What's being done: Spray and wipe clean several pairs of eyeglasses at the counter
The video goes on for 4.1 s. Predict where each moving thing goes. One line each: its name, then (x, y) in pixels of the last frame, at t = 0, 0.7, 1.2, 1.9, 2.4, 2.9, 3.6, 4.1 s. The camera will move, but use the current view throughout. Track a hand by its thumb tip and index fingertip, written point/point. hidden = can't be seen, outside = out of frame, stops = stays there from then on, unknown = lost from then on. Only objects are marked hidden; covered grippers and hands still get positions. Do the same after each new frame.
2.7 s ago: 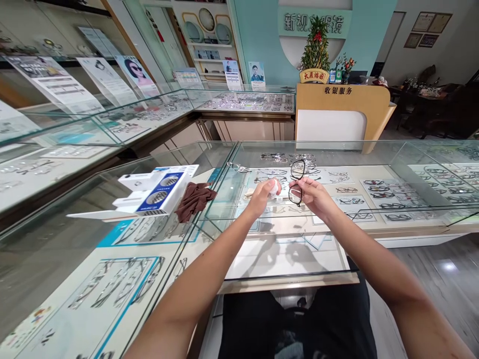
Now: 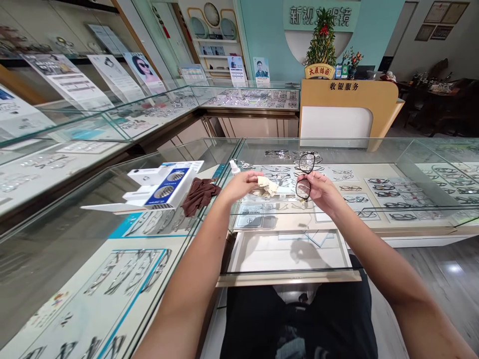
beige cleaning cloth: (267, 185) (275, 198) (283, 189) (295, 203) (297, 202) (299, 204) (298, 201) (293, 202)
left hand: (261, 183)/(264, 177) (277, 178)/(266, 186) (284, 178)/(277, 181) (302, 191)/(290, 189) (304, 196)/(289, 189) (307, 199)/(301, 196) (304, 194)/(304, 192) (301, 189)/(296, 194)
right hand: (307, 175)/(309, 180) (309, 174)/(312, 180) (304, 175)/(306, 180) (302, 179)/(306, 184) (303, 179)/(306, 182) (301, 181)/(304, 185) (304, 179)/(304, 183) (298, 184)/(300, 188)

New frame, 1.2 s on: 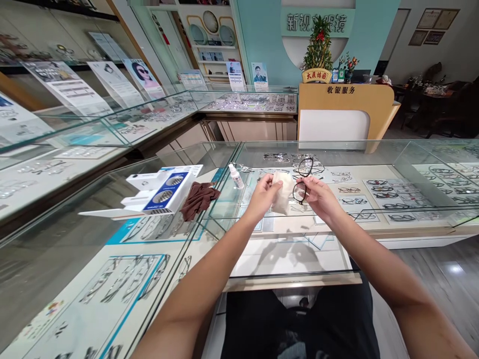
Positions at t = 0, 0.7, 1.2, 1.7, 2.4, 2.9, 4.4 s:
beige cleaning cloth: (281, 192) (293, 206) (294, 205) (297, 207) (296, 204) (290, 205) (286, 199)
left hand: (282, 181)/(276, 184) (301, 194)/(289, 192) (303, 199)/(288, 192) (306, 202)/(300, 199) (303, 197)/(302, 195) (299, 192)/(295, 196) (297, 191)/(294, 193)
right hand: (302, 178)/(304, 182) (300, 182)/(304, 186) (301, 182)/(304, 185) (299, 184)/(302, 188) (302, 182)/(303, 186) (296, 187)/(299, 191) (297, 189)/(296, 192)

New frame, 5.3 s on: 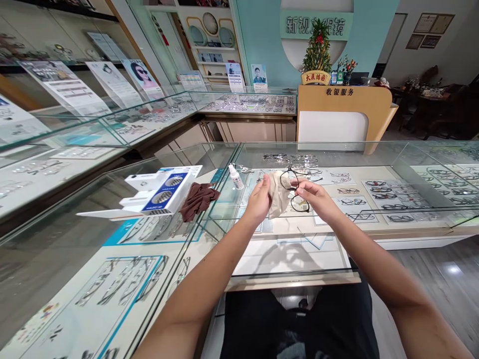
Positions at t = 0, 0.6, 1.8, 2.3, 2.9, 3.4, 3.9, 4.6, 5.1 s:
black round-frame eyeglasses: (295, 190) (293, 196) (288, 204) (288, 202) (311, 136) (303, 153) (291, 130) (293, 126) (292, 126)
beige cleaning cloth: (278, 195) (282, 196) (279, 201) (280, 191) (244, 151) (263, 156) (231, 148) stops
left hand: (268, 172)/(282, 176) (291, 190)/(285, 190) (282, 178)/(279, 193) (294, 188)/(284, 191) (238, 94)/(243, 134) (299, 167)/(283, 118) (279, 146)/(243, 106) (276, 148)/(245, 118) (277, 143)/(248, 114)
right hand: (296, 189)/(298, 195) (292, 192)/(296, 199) (286, 199)/(288, 205) (290, 200)/(289, 205) (314, 127)/(315, 146) (304, 139)/(313, 161) (309, 162)/(325, 122) (316, 142)/(333, 116) (316, 141)/(326, 119)

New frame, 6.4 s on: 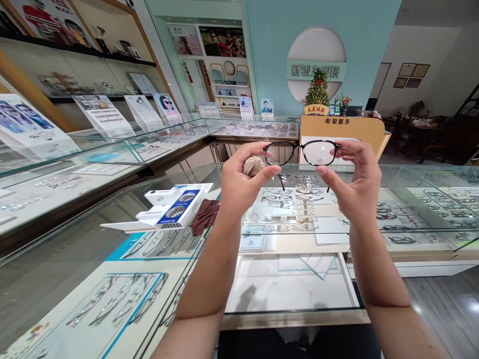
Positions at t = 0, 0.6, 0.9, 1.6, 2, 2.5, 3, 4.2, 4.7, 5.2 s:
black round-frame eyeglasses: (299, 153) (297, 153) (297, 155) (298, 150) (296, 151) (293, 148) (293, 147) (290, 147) (290, 148) (284, 143)
left hand: (283, 168)/(269, 147) (285, 167)/(266, 146) (288, 169)/(267, 147) (284, 166)/(265, 141) (279, 164)/(265, 137) (279, 162)/(255, 131) stops
right hand: (316, 166)/(330, 142) (316, 165)/(325, 147) (316, 166)/(321, 149) (316, 163)/(325, 141) (311, 169)/(328, 135) (310, 170)/(327, 133) (311, 164)/(324, 131) (308, 163)/(317, 136) (302, 165)/(309, 142) (315, 163)/(319, 132)

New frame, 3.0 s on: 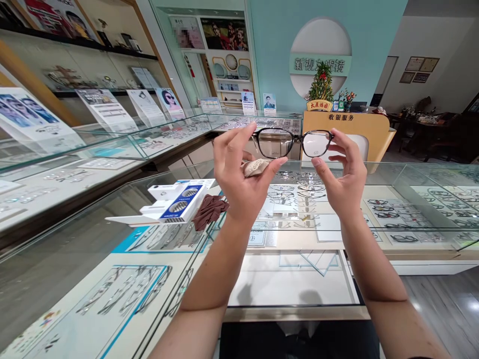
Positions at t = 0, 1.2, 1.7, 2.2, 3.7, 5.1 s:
black round-frame eyeglasses: (296, 143) (294, 142) (293, 143) (287, 138) (297, 148) (290, 161)
beige cleaning cloth: (256, 168) (258, 165) (261, 165) hidden (256, 166) (259, 218)
right hand: (315, 160)/(329, 126) (311, 159)/(321, 131) (305, 161)/(313, 137) (319, 159)/(324, 127) (333, 146)/(324, 143) (284, 173)/(290, 173)

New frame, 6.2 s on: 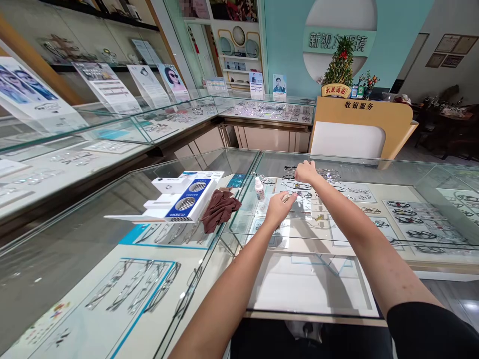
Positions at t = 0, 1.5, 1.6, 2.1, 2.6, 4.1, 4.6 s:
beige cleaning cloth: (285, 199) (289, 237) (291, 234) (292, 229) (285, 197) (304, 208) (300, 213)
thin brown-frame eyeglasses: (310, 167) (305, 202) (306, 201) (317, 202) (325, 207) (336, 190) (351, 184)
left hand: (296, 193)/(286, 205) (312, 200)/(304, 205) (313, 200)/(303, 204) (318, 203)/(307, 206) (293, 192)/(293, 196) (316, 203)/(309, 205) (311, 210)/(308, 203)
right hand: (296, 177)/(297, 179) (316, 213)/(304, 204) (318, 210)/(307, 203) (319, 202)/(318, 204) (326, 205)/(328, 207) (337, 191)/(336, 193) (356, 183)/(354, 189)

